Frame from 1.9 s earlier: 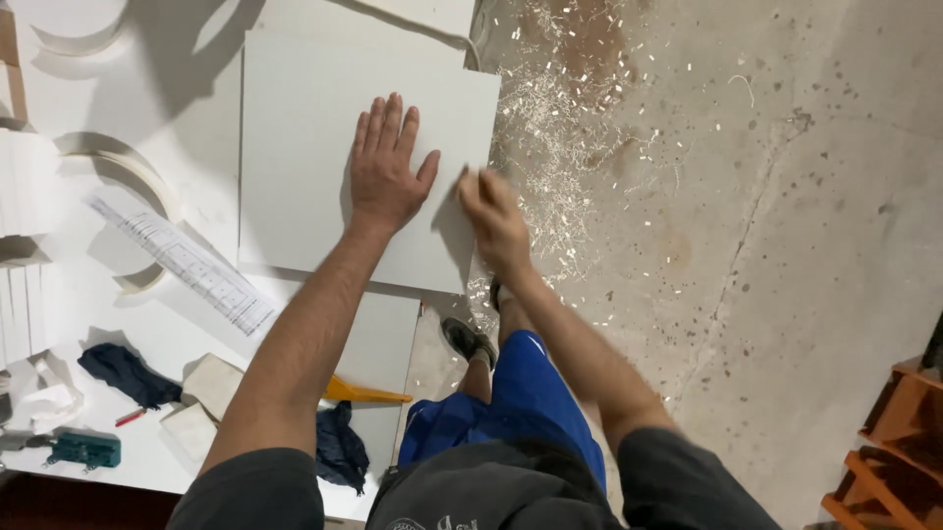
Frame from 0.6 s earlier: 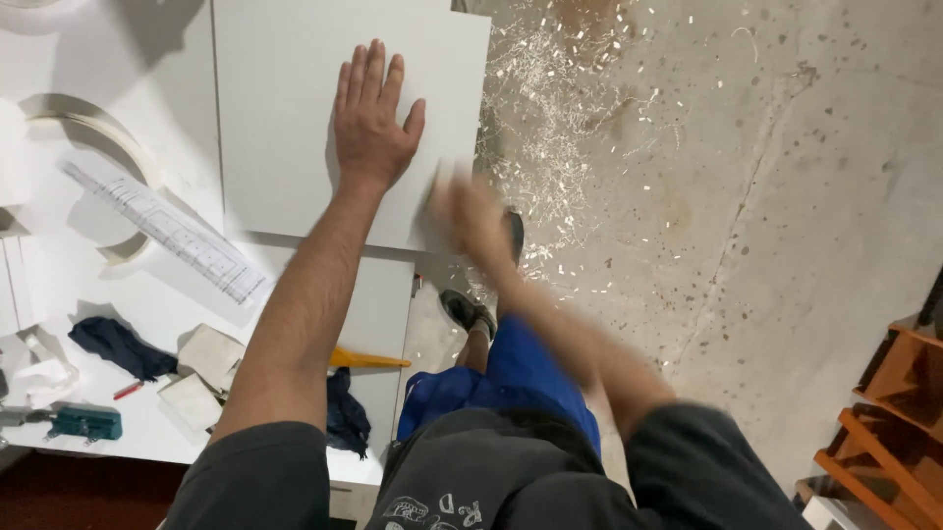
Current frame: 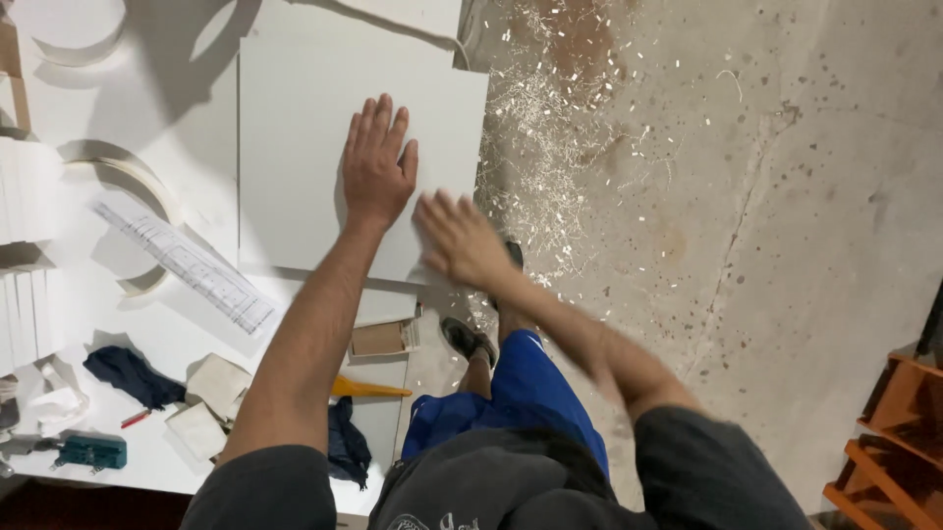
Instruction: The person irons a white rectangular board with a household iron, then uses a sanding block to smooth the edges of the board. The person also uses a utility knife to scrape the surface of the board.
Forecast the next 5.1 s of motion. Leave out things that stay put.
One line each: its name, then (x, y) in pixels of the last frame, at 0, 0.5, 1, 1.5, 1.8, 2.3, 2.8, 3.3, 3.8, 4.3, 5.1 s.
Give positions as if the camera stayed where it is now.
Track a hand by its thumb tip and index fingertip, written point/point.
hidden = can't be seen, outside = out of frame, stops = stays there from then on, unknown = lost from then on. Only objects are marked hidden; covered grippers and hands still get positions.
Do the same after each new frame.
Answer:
brown sanding block: (382, 339) (382, 339) (382, 339) (382, 339) (382, 339) (382, 339) (382, 341) (462, 247) (465, 267) (463, 261) (454, 230)
right hand: (420, 255)/(417, 205) (443, 155)/(466, 139) (451, 281)/(457, 265) (463, 235)/(468, 218) (473, 165)/(476, 148) (494, 82)/(485, 88) (381, 346)/(373, 341) (462, 275)/(467, 252) (463, 285)/(467, 266) (463, 273)/(463, 255) (456, 262)/(455, 247)

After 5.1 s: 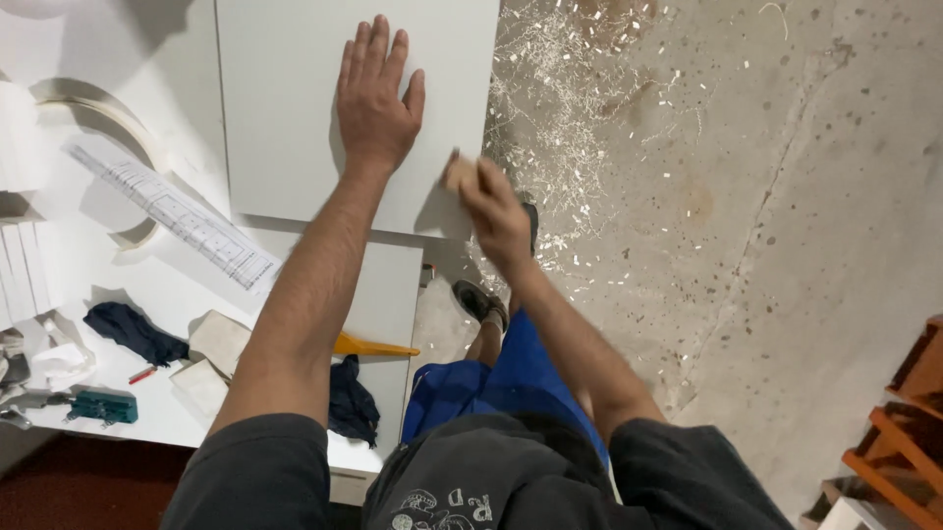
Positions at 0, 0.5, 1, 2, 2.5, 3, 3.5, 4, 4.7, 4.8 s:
brown sanding block: (463, 177) outside outside (395, 298) (395, 298) (395, 298) (388, 289) (483, 231) (475, 201) (469, 239)
right hand: (465, 211)/(463, 193) (487, 11)/outside (482, 3)/outside (433, 61)/(465, 3) (448, 270)/(457, 235) (471, 236)/(468, 226) (380, 294)/(372, 291) (479, 235)/(482, 209) (471, 228)/(470, 208) (469, 238)/(463, 225)

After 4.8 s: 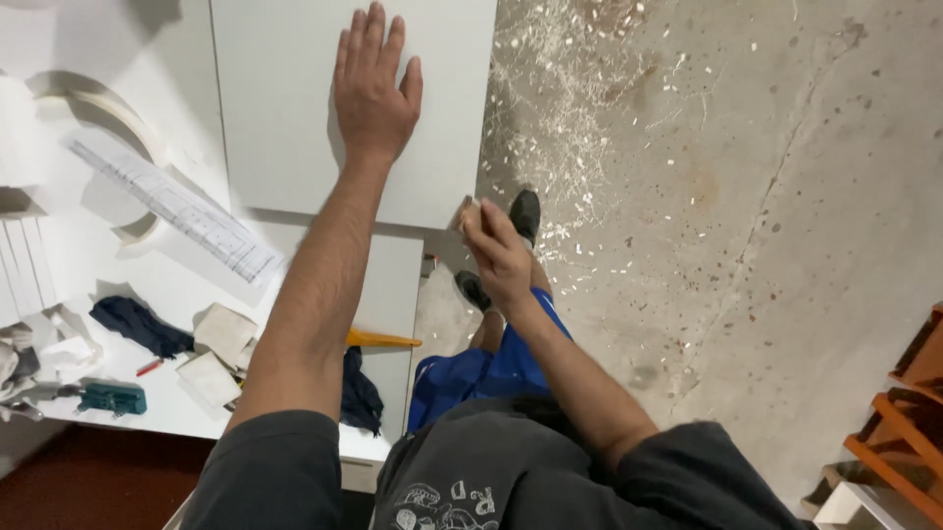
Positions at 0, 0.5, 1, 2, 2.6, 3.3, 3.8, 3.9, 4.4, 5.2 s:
white rectangular board: (352, 87) (352, 87) (352, 87) (352, 87) (352, 87) (356, 84) (357, 58) (299, 55) (441, 182) (357, 125)
brown sanding block: (471, 222) (463, 177) (389, 314) (392, 300) stops
left hand: (415, 50)/(400, 10) (415, 53)/(401, 12) (417, 53)/(402, 12) (415, 55)/(403, 16) (415, 57)/(404, 17) (380, 47)/(354, 14) (202, 36)/(167, 26) (76, 56)/(103, 23) (276, 256)/(245, 189) (313, 103)/(256, 68)
right hand: (472, 222)/(466, 207) (459, 204)/(458, 186) (383, 320)/(381, 309) (465, 222)/(472, 200) (482, 111)/(479, 106) (456, 96)/(461, 100) (453, 120)/(486, 99) (487, 135)/(511, 92) (727, 161)/(624, 150) (459, 98)/(470, 112)

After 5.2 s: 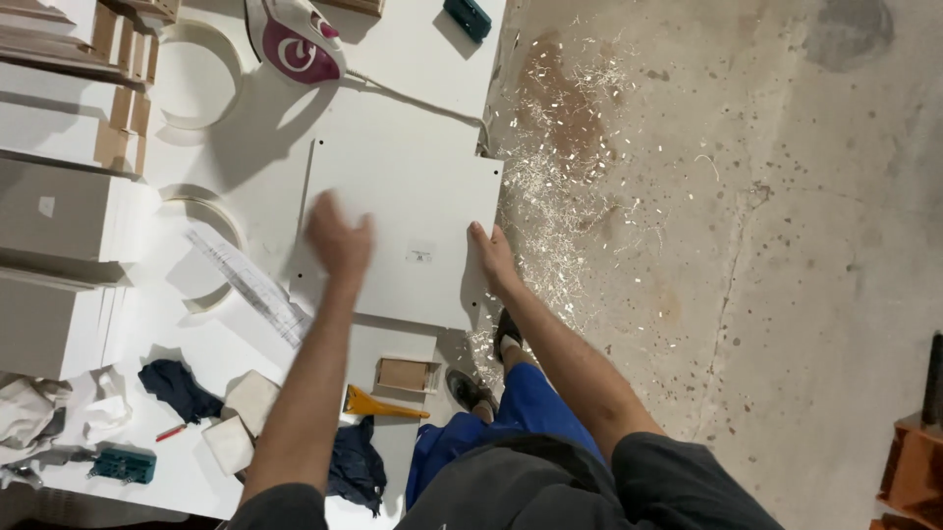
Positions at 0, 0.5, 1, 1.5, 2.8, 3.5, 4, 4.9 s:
brown sanding block: (405, 375) (405, 375) (405, 375) (405, 375) (405, 375) (406, 371) (390, 376) (488, 326)
teal edge trimmer: (467, 16) (460, 0) (518, 262) (479, 342) (464, 50) (458, 85) hidden hidden
left hand: (365, 220)/(332, 196) (442, 199)/(407, 166) (437, 201)/(402, 168) (437, 201)/(402, 169) (442, 198)/(420, 168) (437, 201)/(418, 173) stops
right hand: (470, 222)/(476, 232) (456, 20)/outside (519, 244)/(522, 230) (482, 328)/(486, 315) (461, 56)/(466, 44) (409, 373)/(409, 343) (397, 382)/(388, 368) (483, 342)/(490, 321)

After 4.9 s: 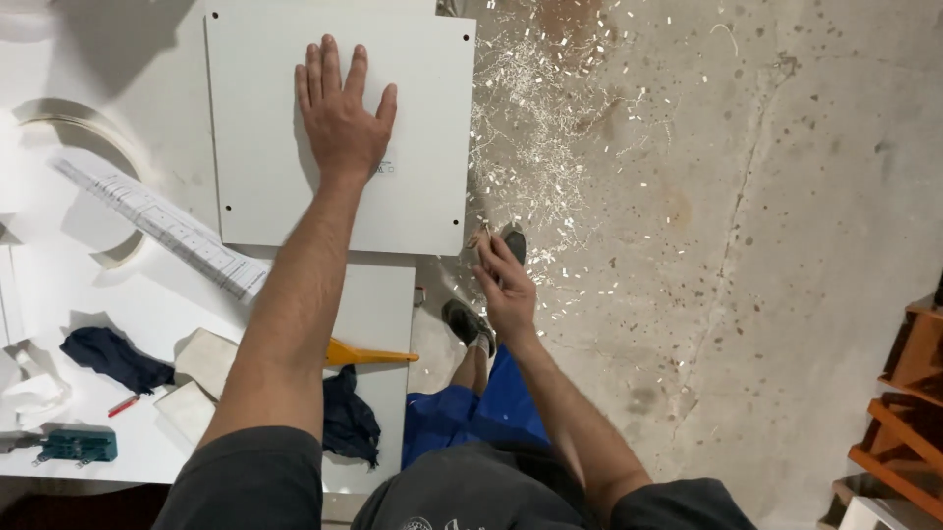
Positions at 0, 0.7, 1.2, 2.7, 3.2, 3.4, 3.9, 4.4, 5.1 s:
brown sanding block: (482, 249) (474, 210) (484, 85) (381, 315) stops
yellow blade scraper: (362, 355) (362, 355) (362, 355) (348, 354) (443, 304) (446, 292) (446, 287) (452, 228) (470, 94)
right hand: (477, 268)/(484, 241) (474, 213)/(473, 182) (480, 100)/(477, 107) (356, 380)/(358, 362) (445, 300)/(433, 299) (448, 287)/(438, 293) (446, 279)/(439, 285) (454, 214)/(450, 226) (474, 75)/(465, 84)

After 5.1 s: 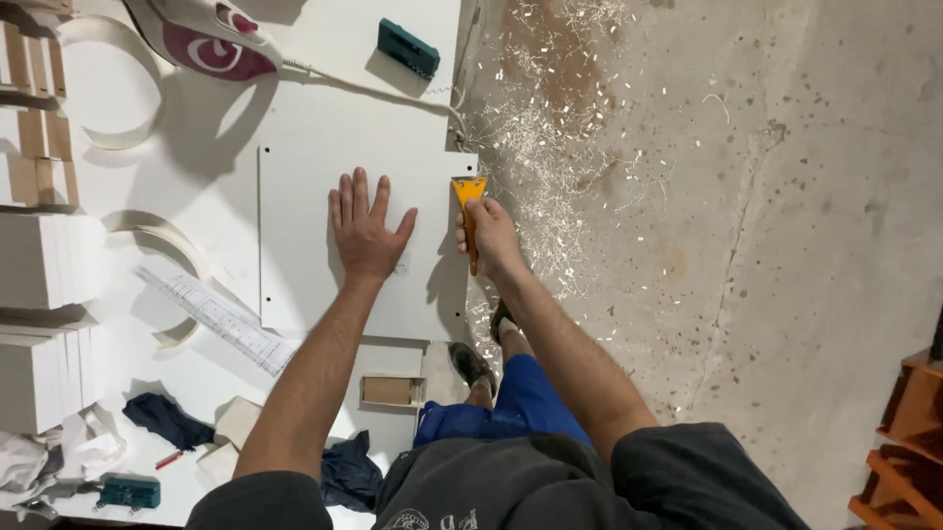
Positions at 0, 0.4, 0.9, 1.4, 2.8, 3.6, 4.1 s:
brown sanding block: (390, 390) (390, 390) hidden hidden (489, 336) (478, 280) (476, 314)
yellow blade scraper: (470, 215) (523, 181) (575, 290) (420, 422) (367, 420) stops
left hand: (415, 207)/(386, 178) (416, 206)/(387, 179) (598, 273)/(588, 266) (526, 266)/(512, 252) (417, 237)/(380, 201) (420, 234)/(386, 195) (421, 234)/(387, 195)
right hand: (473, 201)/(466, 206) (525, 180)/(514, 178) (577, 299)/(568, 285) (424, 437)/(423, 418) (488, 348)/(491, 325) (475, 299)/(473, 280) (475, 315)/(477, 294)

